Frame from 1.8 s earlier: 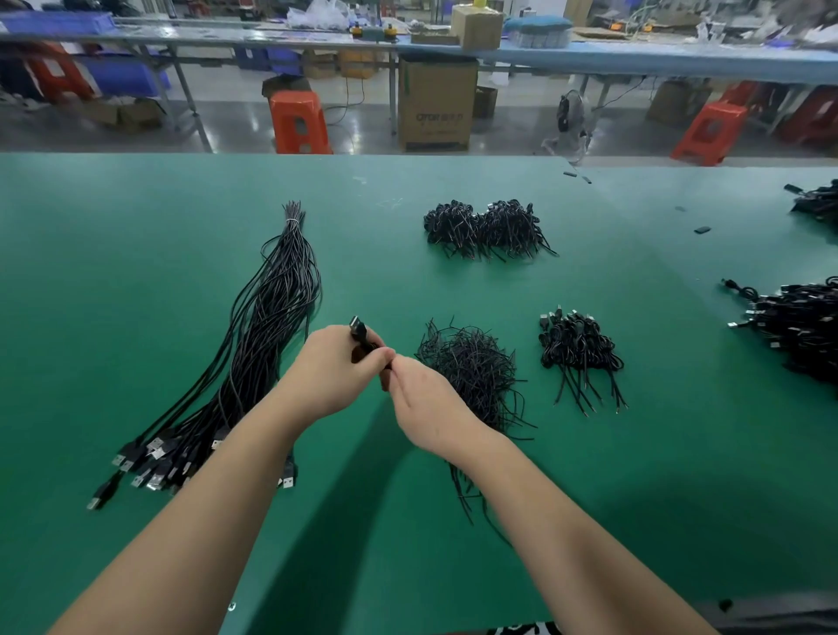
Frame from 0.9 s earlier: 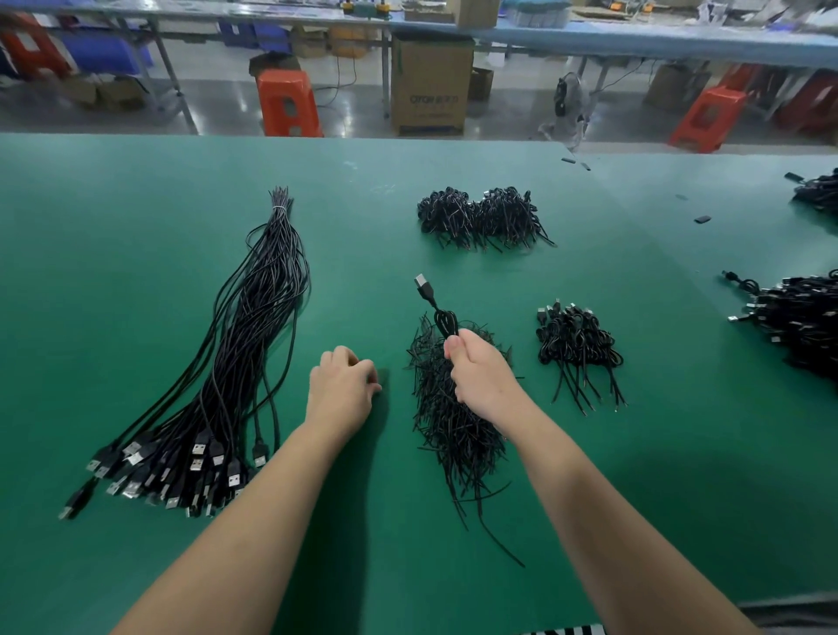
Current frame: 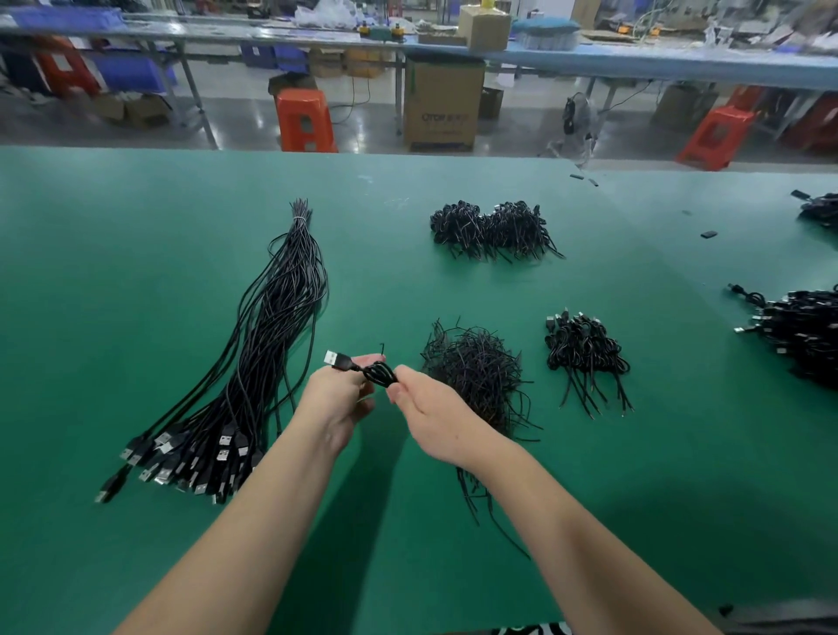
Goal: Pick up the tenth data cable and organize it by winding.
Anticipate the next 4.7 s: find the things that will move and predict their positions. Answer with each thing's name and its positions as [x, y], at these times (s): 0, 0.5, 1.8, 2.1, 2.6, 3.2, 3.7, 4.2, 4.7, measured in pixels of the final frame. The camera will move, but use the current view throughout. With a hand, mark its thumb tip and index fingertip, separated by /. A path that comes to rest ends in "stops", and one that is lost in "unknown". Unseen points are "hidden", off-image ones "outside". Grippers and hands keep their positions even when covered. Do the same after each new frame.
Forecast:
black USB data cable: [385, 376] [392, 367] [407, 386] [389, 375] [383, 378] [399, 380] [399, 375] [403, 373] [404, 366]
black twist tie: [382, 356] [382, 362] [407, 360] [399, 364] [390, 376] [402, 374] [400, 366] [398, 363] [397, 359]
left hand: [372, 372]/[382, 363] [393, 357]/[397, 363] [393, 364]/[401, 370] [384, 359]/[393, 371] [379, 361]/[385, 373] [400, 372]/[400, 370] [395, 363]/[396, 366] [379, 394]/[382, 387] [386, 368]/[381, 361]
right hand: [390, 385]/[403, 403] [398, 372]/[392, 345] [402, 382]/[409, 395] [391, 377]/[408, 403] [389, 380]/[399, 396] [415, 415]/[416, 404] [429, 411]/[416, 393] [408, 387]/[403, 381] [395, 360]/[387, 368]

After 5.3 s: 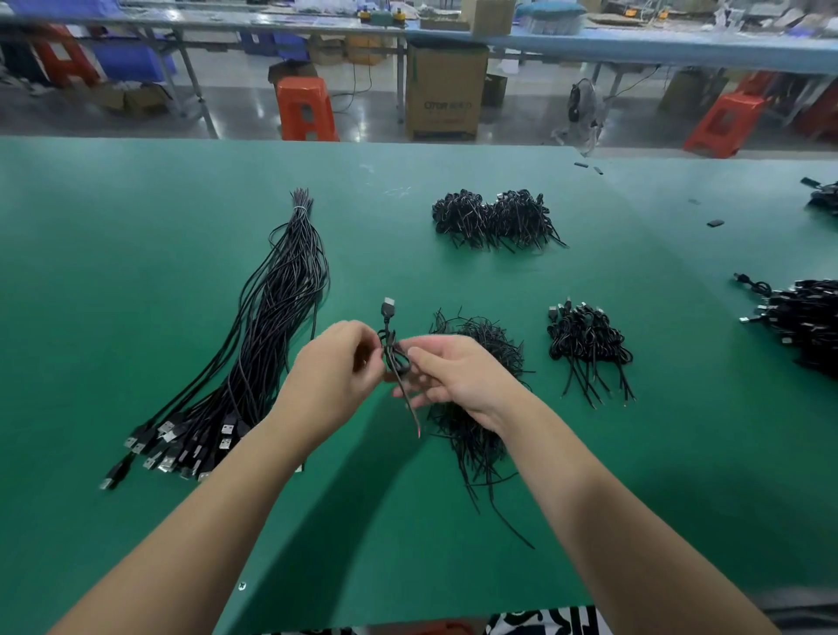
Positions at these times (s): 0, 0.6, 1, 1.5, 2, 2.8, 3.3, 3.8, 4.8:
black USB data cable: [395, 356] [406, 359] [409, 358] [399, 347] [406, 363] [412, 368] [402, 359] stops
black twist tie: [388, 351] [398, 350] [399, 347] [384, 339] hidden hidden [397, 359] [399, 360] [405, 362]
left hand: [376, 350]/[373, 352] [390, 354]/[392, 356] [389, 349]/[393, 350] [381, 340]/[382, 354] [388, 354]/[387, 361] [372, 364]/[385, 362] [391, 358]/[390, 368] [384, 347]/[388, 351] [408, 358]/[363, 311]
right hand: [404, 355]/[389, 353] [401, 346]/[389, 364] [404, 340]/[402, 335] [398, 348]/[392, 337] [402, 341]/[397, 346] [403, 343]/[398, 362] [408, 363]/[392, 319] [407, 337]/[402, 384] [406, 361]/[385, 365]

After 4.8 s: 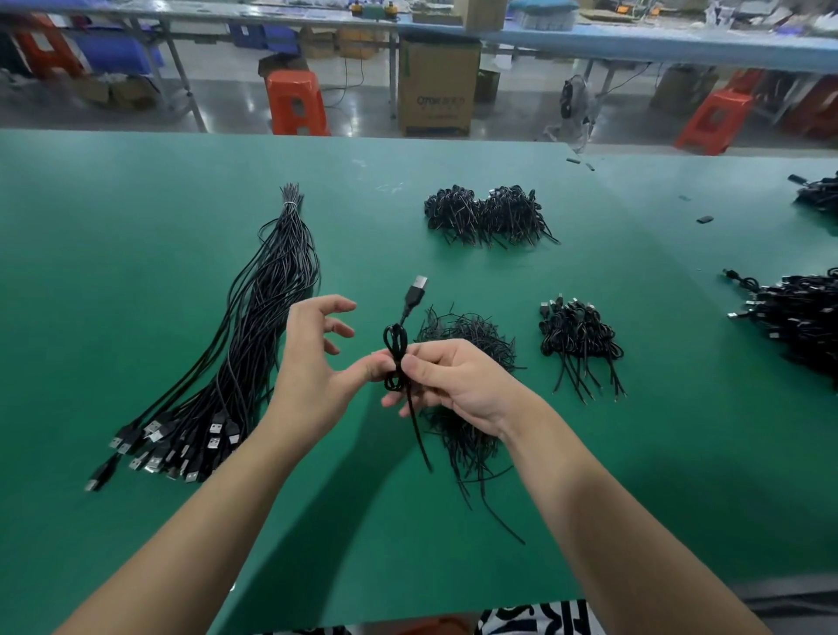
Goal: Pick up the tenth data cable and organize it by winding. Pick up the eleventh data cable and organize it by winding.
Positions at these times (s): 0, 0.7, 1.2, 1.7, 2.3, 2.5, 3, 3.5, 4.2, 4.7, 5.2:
black USB data cable: [397, 357] [495, 324] [601, 322] [593, 327] stops
black USB data cable: hidden hidden hidden hidden hidden hidden hidden [288, 359] [323, 376] [363, 379] [354, 373]
left hand: [399, 355]/[353, 307] [356, 381]/[341, 362] [352, 386]/[339, 368] [351, 386]/[339, 369] [353, 384]/[339, 366] [346, 387]/[338, 372] [338, 386]/[324, 361] [274, 381]/[275, 379] [330, 358]/[331, 362] [345, 409]/[347, 423] [353, 335]/[359, 338]
right hand: [397, 358]/[376, 362] [487, 320]/[489, 320] [591, 312]/[622, 320] [582, 320]/[609, 326] [416, 312]/[411, 314] [371, 372]/[368, 367] [364, 398]/[363, 377] [361, 397]/[361, 378] [360, 399]/[359, 381] [358, 414]/[355, 390] [365, 379]/[359, 393]

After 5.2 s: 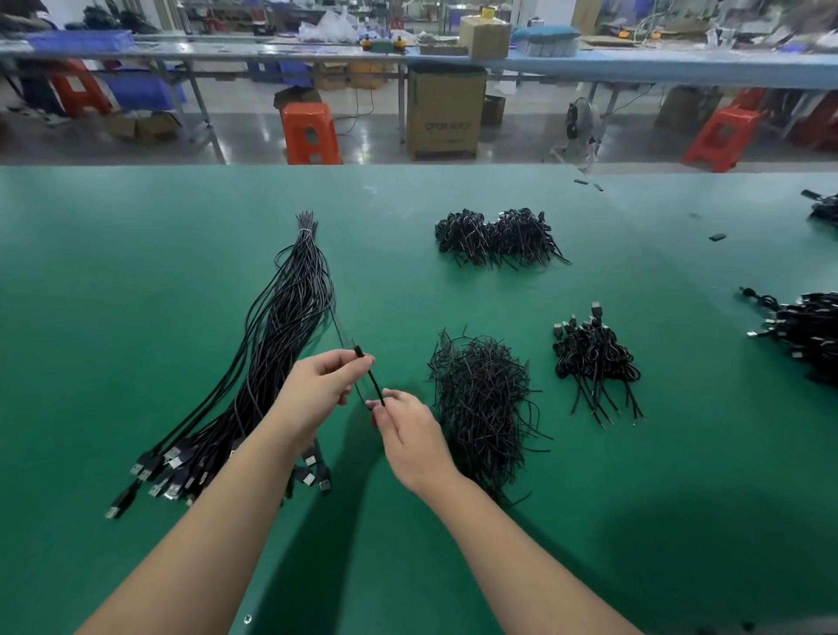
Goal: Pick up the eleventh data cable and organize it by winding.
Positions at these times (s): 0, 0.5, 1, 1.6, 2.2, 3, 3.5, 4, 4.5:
black USB data cable: [369, 399] [391, 401] [372, 496] [379, 515] [370, 380] [366, 372] [368, 393] [346, 376] [368, 371]
left hand: [368, 362]/[374, 364] [388, 408]/[390, 414] [380, 358]/[403, 369] [384, 310]/[427, 326] [317, 270]/[358, 293] [341, 307]/[382, 314] [366, 399]/[362, 428] [364, 333]/[389, 365] [373, 374]/[370, 397]
right hand: [380, 405]/[373, 418] [430, 317]/[409, 344] [416, 326]/[392, 342] [384, 362]/[374, 380] [382, 374]/[398, 408] [378, 388]/[385, 416] [393, 377]/[401, 401] [383, 397]/[383, 413] [402, 361]/[406, 387]

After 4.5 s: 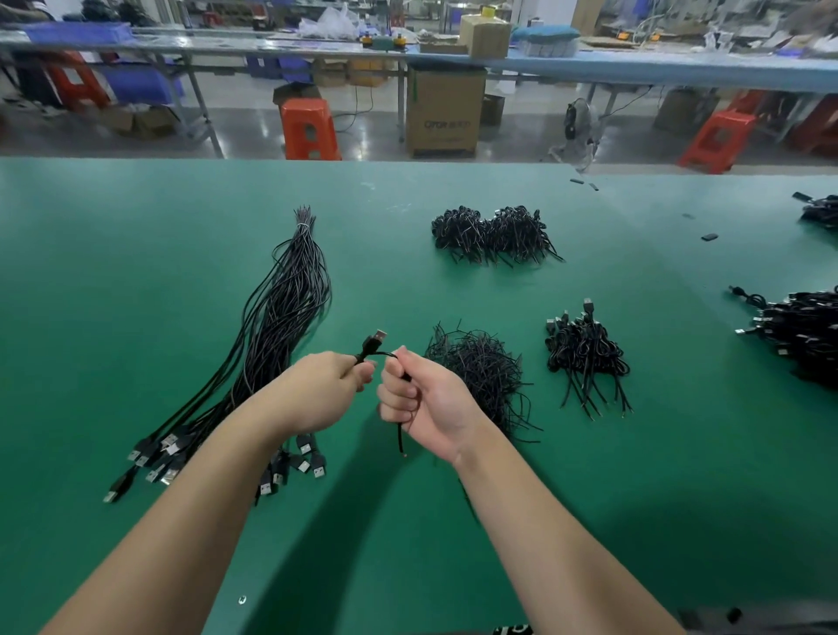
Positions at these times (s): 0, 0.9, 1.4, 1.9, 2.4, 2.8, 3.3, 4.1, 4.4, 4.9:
black USB data cable: [363, 360] [377, 372] [388, 381] [379, 375] [390, 370] [389, 369] [411, 353] [481, 332] [489, 330] [499, 328]
left hand: [367, 363]/[364, 386] [387, 335]/[410, 354] [400, 344]/[413, 376] [389, 339]/[410, 367] [381, 342]/[369, 383] [391, 344]/[385, 364] [412, 327]/[409, 339] [487, 497]/[496, 498] [483, 490]/[497, 486] [466, 407]/[469, 409]
right hand: [396, 350]/[399, 374] [369, 397]/[381, 386] [366, 392]/[376, 377] [368, 392]/[381, 373] [387, 378]/[396, 382] [389, 376]/[389, 379] [412, 353]/[407, 379] [483, 332]/[480, 359] [490, 333]/[486, 359] [497, 332]/[491, 356]

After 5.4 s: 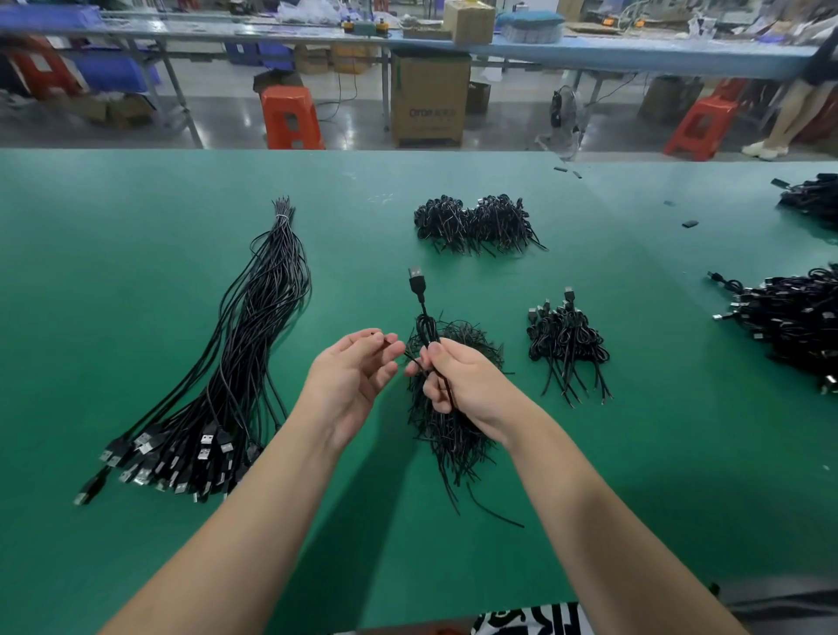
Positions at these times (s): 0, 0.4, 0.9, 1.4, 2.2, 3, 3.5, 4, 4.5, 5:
black USB data cable: [431, 340] [428, 345] [407, 343] [405, 338] [391, 359] [385, 362] [387, 370] [405, 372] [404, 383] [403, 360]
black twist tie: [405, 354] [407, 367] [389, 343] [393, 350] [396, 344] hidden hidden hidden hidden [388, 358]
left hand: [382, 339]/[379, 335] [395, 370]/[401, 366] [383, 345]/[389, 346] [388, 362]/[394, 363] [381, 340]/[388, 346] [397, 346]/[394, 365] [384, 369]/[384, 373] [391, 367]/[386, 362] [387, 370]/[382, 378] [391, 360]/[387, 366]
right hand: [428, 344]/[422, 366] [427, 352]/[427, 375] [407, 350]/[403, 370] [407, 340]/[406, 365] [395, 353]/[401, 378] [395, 368]/[403, 373] [401, 380]/[400, 381] [398, 363]/[385, 372] [395, 376]/[388, 387] [403, 352]/[396, 360]

